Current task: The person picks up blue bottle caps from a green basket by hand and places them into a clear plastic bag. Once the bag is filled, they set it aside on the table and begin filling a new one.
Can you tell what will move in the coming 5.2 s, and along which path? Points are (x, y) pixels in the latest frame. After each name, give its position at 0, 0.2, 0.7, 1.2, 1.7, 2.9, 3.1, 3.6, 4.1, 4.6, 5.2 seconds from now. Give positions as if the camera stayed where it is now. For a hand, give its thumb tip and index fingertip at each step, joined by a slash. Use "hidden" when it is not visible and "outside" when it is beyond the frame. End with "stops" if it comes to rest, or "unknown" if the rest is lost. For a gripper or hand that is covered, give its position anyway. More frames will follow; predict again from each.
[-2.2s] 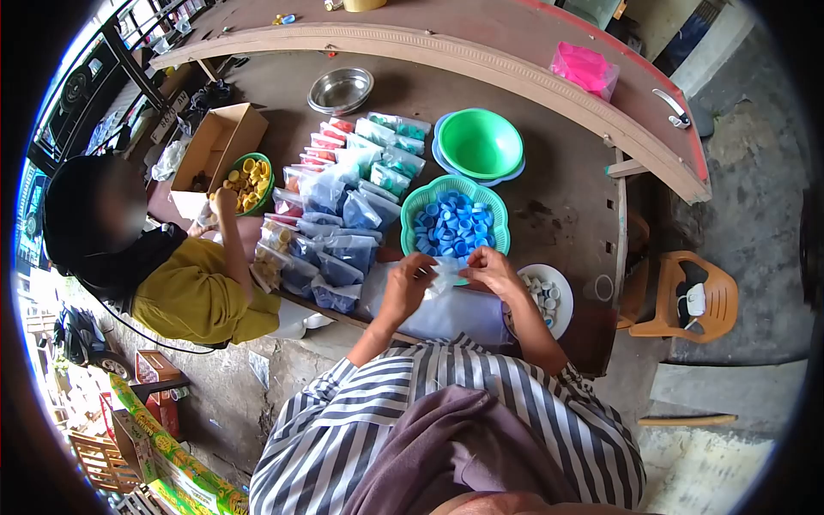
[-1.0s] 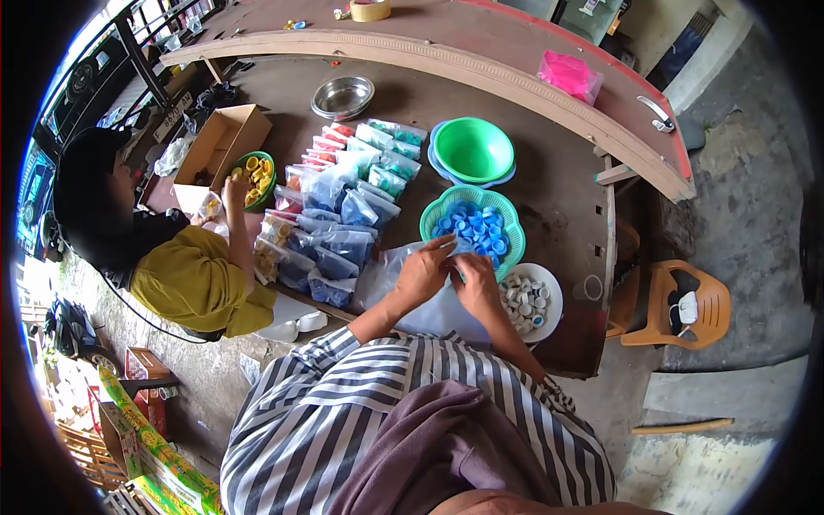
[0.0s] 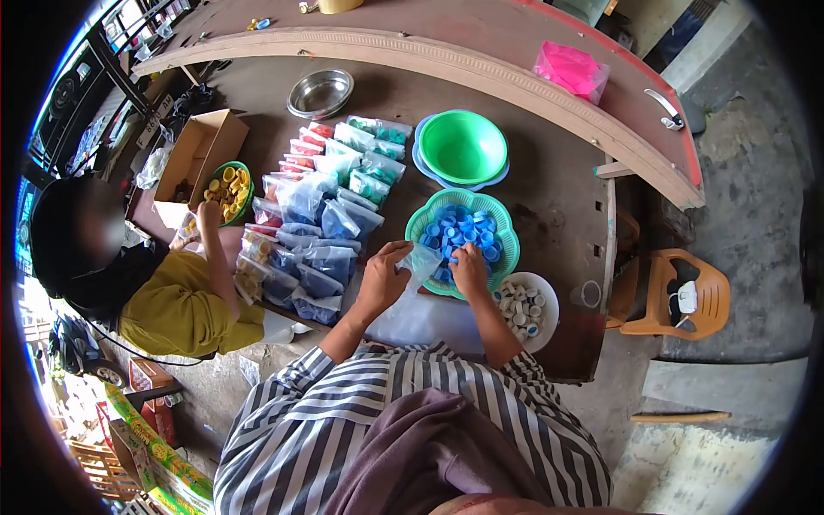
clear plastic bag: (420, 265) (421, 265) (432, 271) (435, 282) (420, 268) (423, 248) (403, 252) (398, 269) (417, 278) (426, 281) (380, 229)
blue bottle cap: hidden hidden (478, 271) (463, 287) hidden hidden hidden hidden hidden hidden hidden
blue bottle cap: hidden hidden hidden hidden hidden hidden hidden (480, 269) (483, 261) (445, 276) hidden
left hand: (403, 271)/(412, 247) (404, 270)/(413, 247) (415, 276)/(427, 252) (421, 294)/(433, 265) (396, 277)/(414, 241) (398, 256)/(416, 224) (379, 257)/(400, 220) (375, 276)/(397, 241) (392, 288)/(411, 258) (406, 287)/(426, 257) (355, 239)/(367, 199)
right hand: (448, 264)/(454, 254) (450, 271)/(459, 262) (457, 271)/(473, 267) (444, 289)/(466, 272) (466, 259)/(467, 256) (454, 266)/(457, 259) (452, 273)/(456, 264) (468, 267)/(474, 251) (475, 264)/(483, 250) (444, 281)/(443, 272) (468, 277)/(471, 270)

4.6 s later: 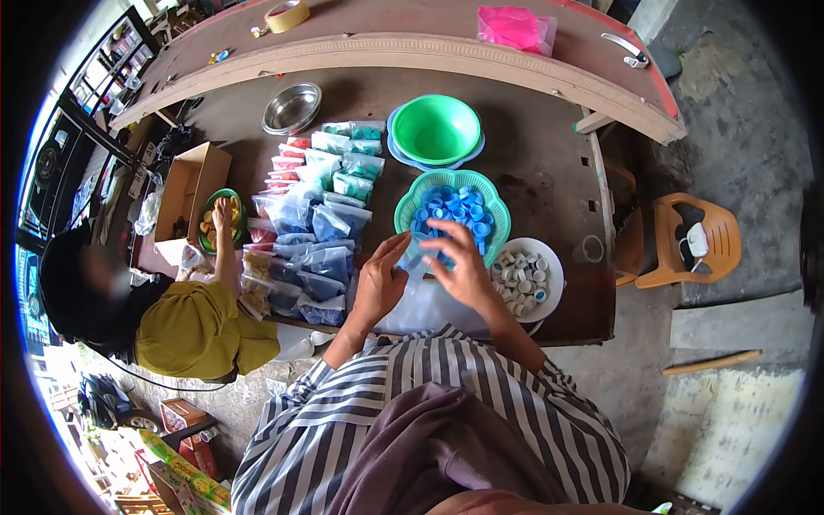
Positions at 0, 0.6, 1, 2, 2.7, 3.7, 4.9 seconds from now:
clear plastic bag: (415, 260) (359, 218) (368, 221) (381, 264) (383, 260) (361, 237) (434, 233)
left hand: (397, 270)/(410, 237) (337, 232)/(342, 192) (349, 232)/(353, 197) (361, 275)/(371, 237) (365, 269)/(373, 231) (345, 259)/(345, 219) (431, 250)/(421, 212)
right hand: (432, 256)/(427, 247) (464, 254)/(466, 246) (456, 236)/(458, 232) (446, 252)/(450, 242) (458, 243)/(457, 239) (451, 218)/(460, 214) (434, 295)/(447, 252)

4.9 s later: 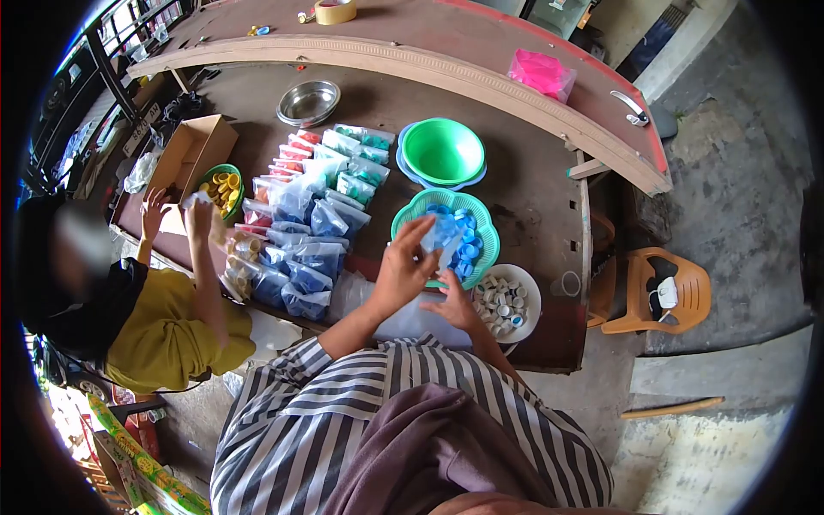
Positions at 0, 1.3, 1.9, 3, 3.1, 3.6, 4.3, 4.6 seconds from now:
clear plastic bag: (442, 239) (412, 244) (407, 240) (412, 250) (413, 254) (418, 259) (409, 253) (430, 243)
left hand: (436, 254)/(433, 219) (400, 212)/(400, 189) (390, 253)/(403, 220) (419, 265)/(428, 233) (425, 271)/(436, 241) (425, 272)/(434, 238) (422, 220)/(423, 199) (436, 238)/(429, 184)
right hand: (421, 304)/(439, 265) (411, 296)/(407, 287) (451, 260)/(454, 253) (442, 252)/(441, 240) (461, 237)/(459, 232) (464, 247)/(466, 240) (415, 261)/(437, 215) (444, 237)/(444, 214)

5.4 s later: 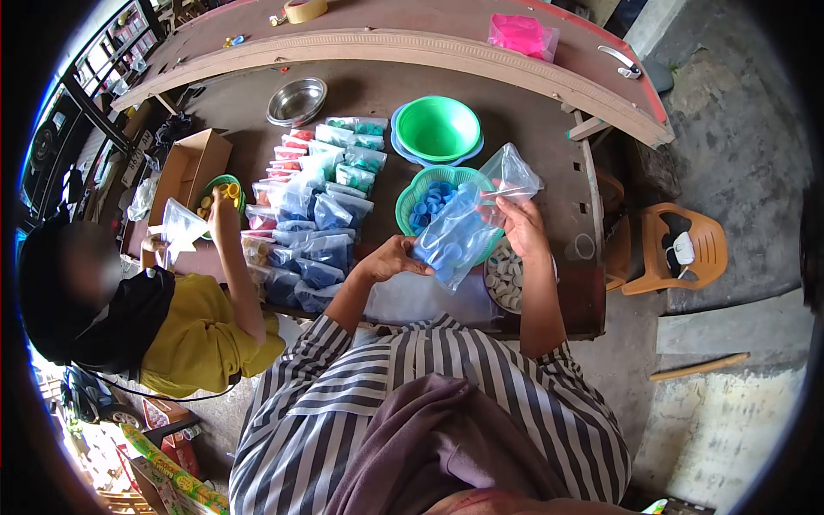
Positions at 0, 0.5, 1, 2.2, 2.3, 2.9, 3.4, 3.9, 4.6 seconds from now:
clear plastic bag: (471, 219) (459, 227) (414, 257) (423, 228) (423, 226) (408, 224) (411, 229) (409, 235) (418, 220)
left hand: (430, 274)/(435, 256) (419, 278)/(422, 264) (414, 244)/(395, 218) (410, 227)/(417, 212) (411, 223)/(419, 208) (393, 216)/(403, 196) (398, 213)/(404, 192) (400, 217)/(406, 194) (406, 215)/(411, 195)
right hand: (500, 197)/(493, 181) (484, 211)/(478, 197) (411, 268)/(414, 240) (460, 220)/(462, 208) (465, 222)/(466, 209) (481, 208)/(474, 202) (448, 219)/(447, 199) (415, 280)/(405, 254) (453, 218)/(459, 206)

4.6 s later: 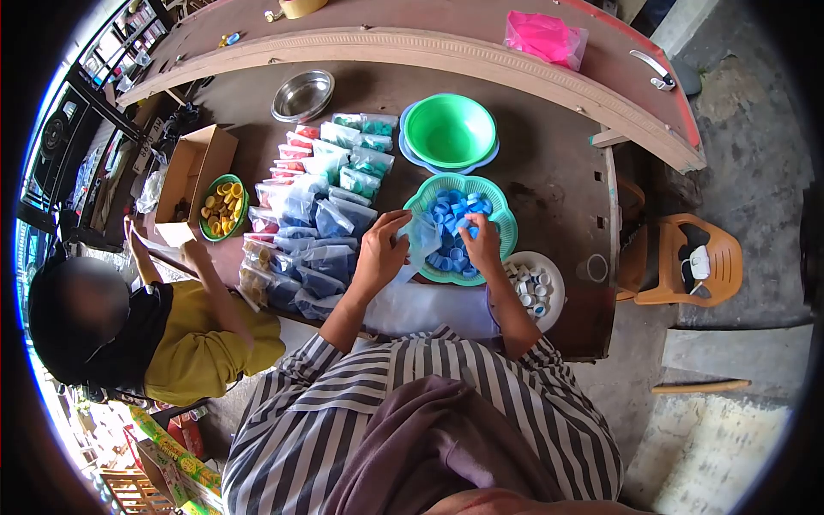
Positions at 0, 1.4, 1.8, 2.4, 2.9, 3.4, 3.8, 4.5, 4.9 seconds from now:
clear plastic bag: (417, 245) (457, 241) (450, 252) (425, 241) (393, 248) (406, 248) (420, 243) (412, 245) (410, 254)
left hand: (404, 239)/(411, 216) (427, 294)/(430, 264) (421, 284)/(425, 273) (401, 247)/(390, 218) (380, 215)/(382, 228) (396, 252)/(400, 227) (407, 248)/(417, 221) (395, 255)/(406, 222) (398, 263)/(410, 231)
right hand: (460, 232)/(467, 219) (452, 258)/(434, 251) (449, 278)/(441, 252) (419, 289)/(412, 266) (404, 292)/(397, 269) (472, 237)/(469, 233) (441, 241)/(443, 231) (448, 226)/(457, 215) (414, 268)/(419, 258)

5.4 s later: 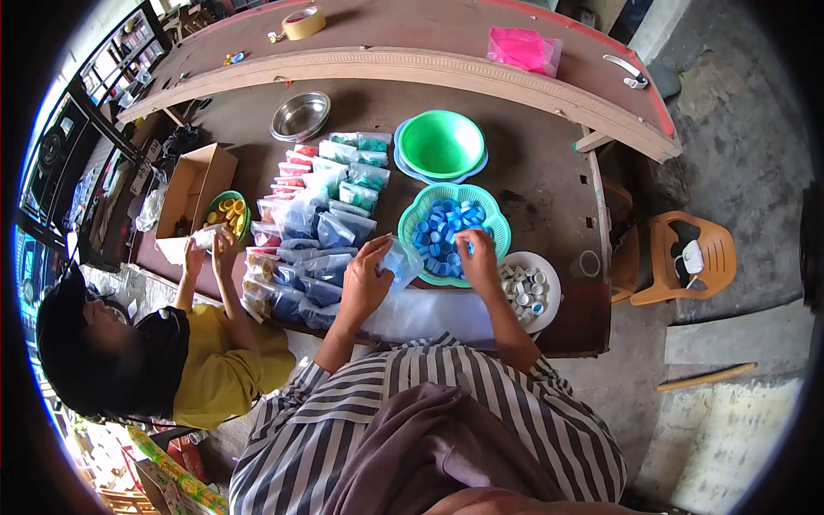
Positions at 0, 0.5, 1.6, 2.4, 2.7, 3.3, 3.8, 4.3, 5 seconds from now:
clear plastic bag: (400, 264) (412, 270) (413, 262) (418, 255) (411, 253) (411, 260) (393, 268) (403, 263) (413, 249)
left hand: (385, 273)/(391, 242) (397, 281)/(403, 251) (398, 274)/(406, 242) (410, 264)/(419, 234) (397, 263)/(405, 233) (395, 270)/(403, 239) (380, 277)/(385, 244) (390, 271)/(397, 239) (400, 257)/(408, 226)
right hand: (455, 242)/(459, 238) (471, 247)/(475, 240) (470, 247)/(470, 240) (426, 255)/(423, 246) (466, 240)/(465, 239) (422, 263)/(419, 256) (476, 239)/(476, 242) (420, 242)/(424, 238) (458, 237)/(457, 232)

